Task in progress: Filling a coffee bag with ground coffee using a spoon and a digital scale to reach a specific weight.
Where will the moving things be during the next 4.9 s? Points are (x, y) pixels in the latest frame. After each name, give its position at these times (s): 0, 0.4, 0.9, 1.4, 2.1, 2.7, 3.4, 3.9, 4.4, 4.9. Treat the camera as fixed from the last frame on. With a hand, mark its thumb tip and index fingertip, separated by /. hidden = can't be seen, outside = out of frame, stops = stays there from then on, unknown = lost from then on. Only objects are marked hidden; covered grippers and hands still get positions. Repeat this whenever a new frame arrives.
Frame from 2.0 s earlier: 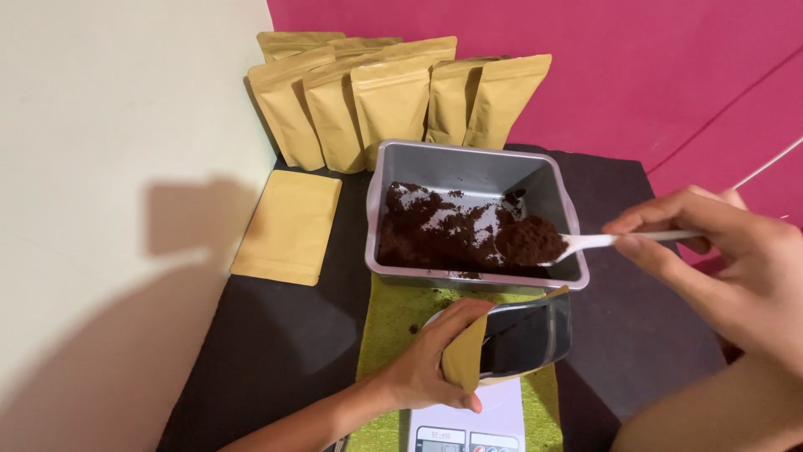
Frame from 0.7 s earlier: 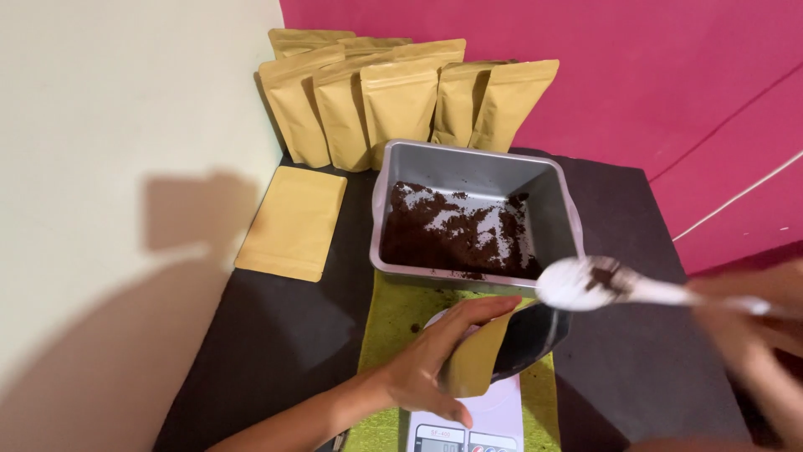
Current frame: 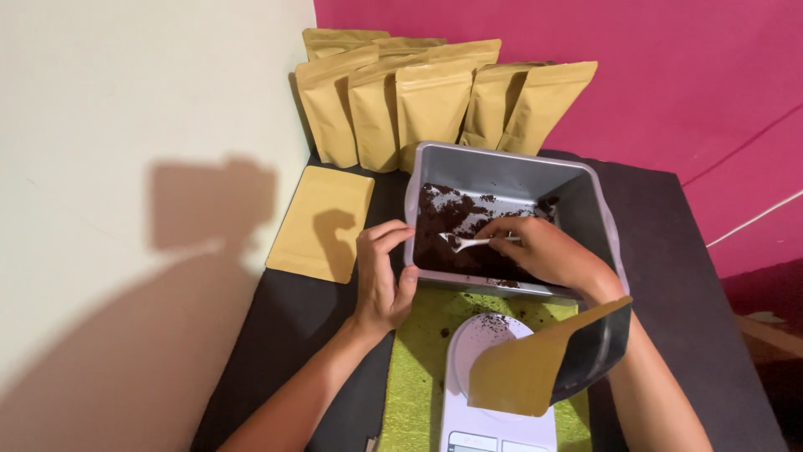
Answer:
white plastic spoon: (474, 242) (473, 254) (520, 230) (559, 228) (596, 237) (655, 288) (610, 336) (693, 273) (501, 266) (497, 220)
left hand: (410, 268)/(414, 232) (417, 276)/(418, 236) (490, 421)/(496, 299) outside/(596, 290) (560, 448)/(602, 320) (558, 438)/(589, 328) (563, 441)/(598, 320) (493, 426)/(580, 272) (400, 221)/(405, 199) (414, 241)/(416, 207)
right hand: (490, 241)/(477, 240) (488, 246)/(476, 252) (542, 225)/(527, 229) (591, 231)/(574, 226) (643, 238)/(618, 241) (712, 292)/(692, 281) (658, 423)/(655, 341) (761, 287)/(739, 291) (508, 262)/(504, 261) (508, 227)/(501, 223)

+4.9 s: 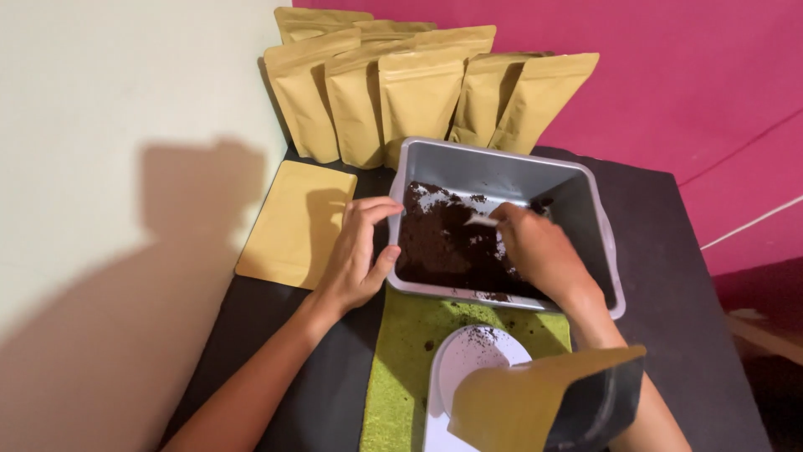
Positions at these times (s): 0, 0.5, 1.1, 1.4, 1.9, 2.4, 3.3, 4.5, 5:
white plastic spoon: (487, 222) (519, 251) (473, 223) (457, 249) (502, 239) (461, 253) (510, 225) (608, 250) (659, 276)
left hand: (397, 247)/(401, 210) (390, 248)/(396, 211) (389, 239)/(399, 212) (388, 238)/(399, 210) (386, 238)/(397, 210) (385, 237)/(397, 209) (439, 412)/(461, 305) outside/(542, 347) outside/(538, 341)
right hand: (499, 231)/(492, 225) (545, 252)/(529, 253) (497, 233)/(486, 221) (473, 249)/(459, 245) (522, 245)/(512, 242) (478, 252)/(464, 252) (525, 226)/(517, 227) (644, 262)/(627, 246) (693, 289)/(680, 267)

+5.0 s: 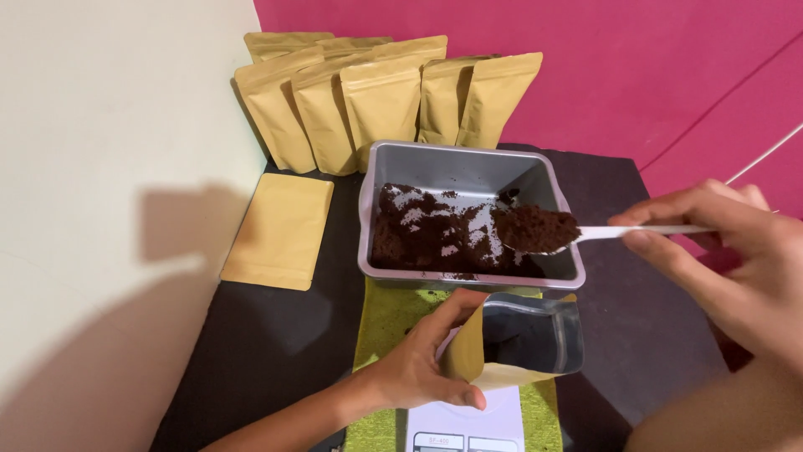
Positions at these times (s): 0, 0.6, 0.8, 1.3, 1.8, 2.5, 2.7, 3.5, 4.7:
white plastic spoon: (600, 232) (620, 314) (587, 320) (569, 326) (510, 287) (469, 260) (453, 259) (431, 224) (468, 223)
left hand: (482, 395)/(504, 305) (481, 389)/(501, 301) (485, 400)/(504, 304) (480, 402)/(502, 303) (404, 320)/(428, 248) (387, 252)/(391, 221) (389, 255)/(390, 220) (387, 252)/(385, 217) (423, 342)/(429, 257)
right hand: (627, 239)/(616, 223) (663, 326)/(638, 305) (618, 379)/(607, 314) (629, 393)/(608, 320) unknown

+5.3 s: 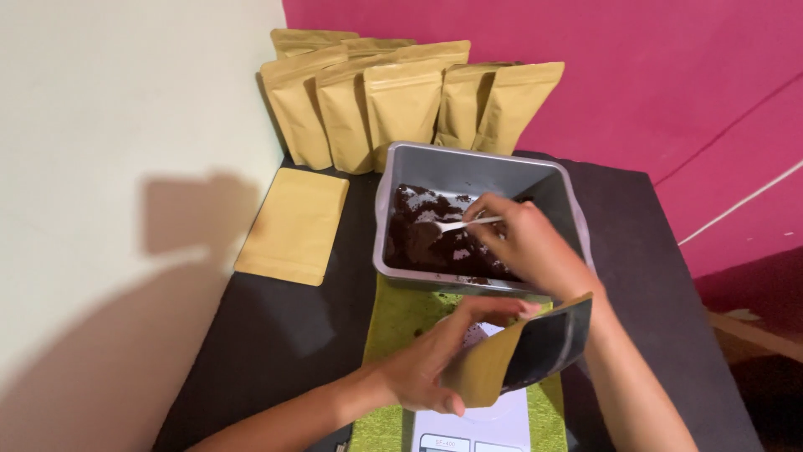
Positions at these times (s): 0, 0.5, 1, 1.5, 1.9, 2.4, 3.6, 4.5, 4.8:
white plastic spoon: (454, 226) (447, 236) (439, 248) (484, 223) (558, 218) (630, 264) (602, 336) (449, 246) (471, 224)
left hand: (458, 408)/(518, 308) (462, 412)/(516, 313) (482, 430)/(521, 312) (488, 402)/(526, 312) (496, 406)/(524, 316) (497, 404)/(526, 312) (498, 409)/(527, 315) (392, 234)/(395, 209) (396, 233)/(395, 210)
right hand: (471, 226)/(470, 225) (468, 236)/(463, 238) (455, 243)/(448, 245) (510, 214)/(497, 218) (594, 215)/(577, 209) (685, 252)/(656, 253) (677, 347)/(651, 310) (465, 246)/(462, 242) (489, 229)/(488, 225)

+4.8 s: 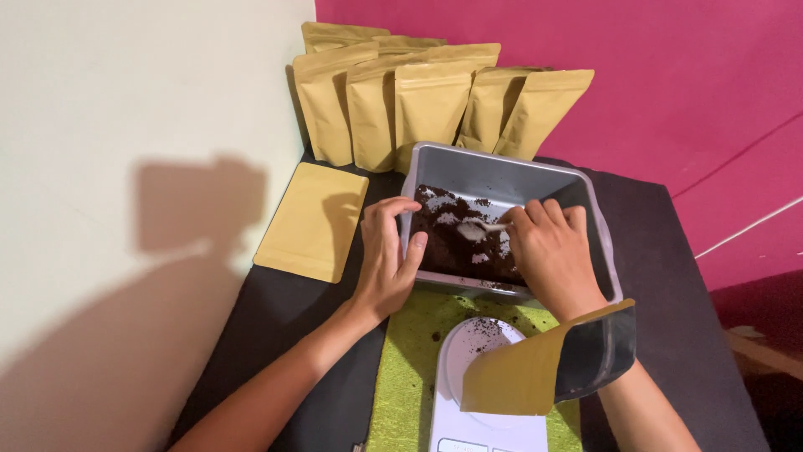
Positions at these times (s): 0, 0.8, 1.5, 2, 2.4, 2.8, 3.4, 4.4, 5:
white plastic spoon: (491, 227) (469, 240) (496, 229) (472, 245) (492, 225) (473, 215) (464, 251) (564, 218) (622, 239)
left hand: (420, 233)/(419, 210) (418, 231)/(419, 210) (417, 229)/(419, 209) (416, 227)/(419, 208) (418, 230)/(421, 211) (418, 231)/(421, 210) (419, 230)/(421, 210) (495, 400)/(524, 320) (538, 418)/(544, 312)
right hand: (509, 233)/(507, 229) (490, 238)/(480, 232) (514, 233)/(511, 227) (491, 241)/(480, 241) (513, 230)/(498, 219) (495, 226)/(484, 218) (484, 243)/(467, 244) (593, 219)/(581, 217) (661, 251)/(645, 233)

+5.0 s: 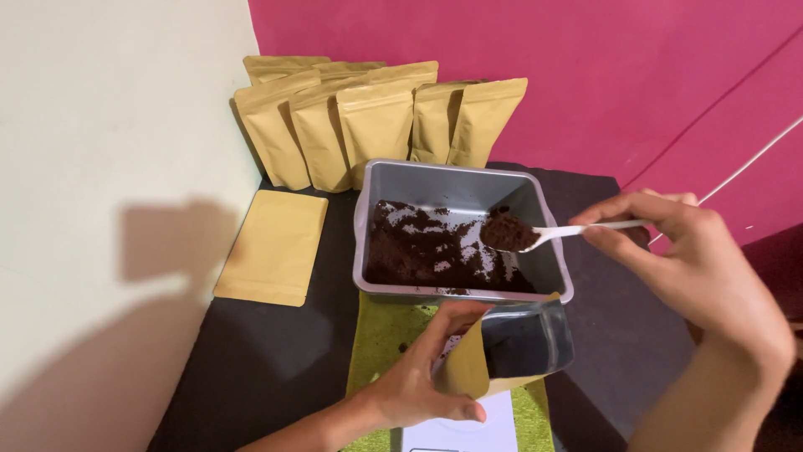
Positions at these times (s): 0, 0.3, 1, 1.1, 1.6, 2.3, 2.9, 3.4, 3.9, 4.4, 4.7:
white plastic spoon: (557, 231) (589, 252) (563, 313) (555, 319) (639, 216) (429, 230) (433, 230) (421, 262) (446, 238) (455, 232) (418, 249)
left hand: (481, 410)/(491, 309) (484, 402)/(485, 310) (484, 401)/(486, 311) (483, 403)/(486, 311) (411, 319)/(444, 256) (362, 241)/(366, 219) stops
right hand: (590, 239)/(576, 223) (628, 256)/(616, 247) (611, 312)/(597, 310) (607, 319)/(590, 302) (675, 244)/(671, 234) (452, 234)/(441, 231) (466, 237)/(450, 228) (433, 259)/(424, 257) (469, 242)/(456, 238) (476, 240)/(465, 231) (438, 251)/(422, 245)

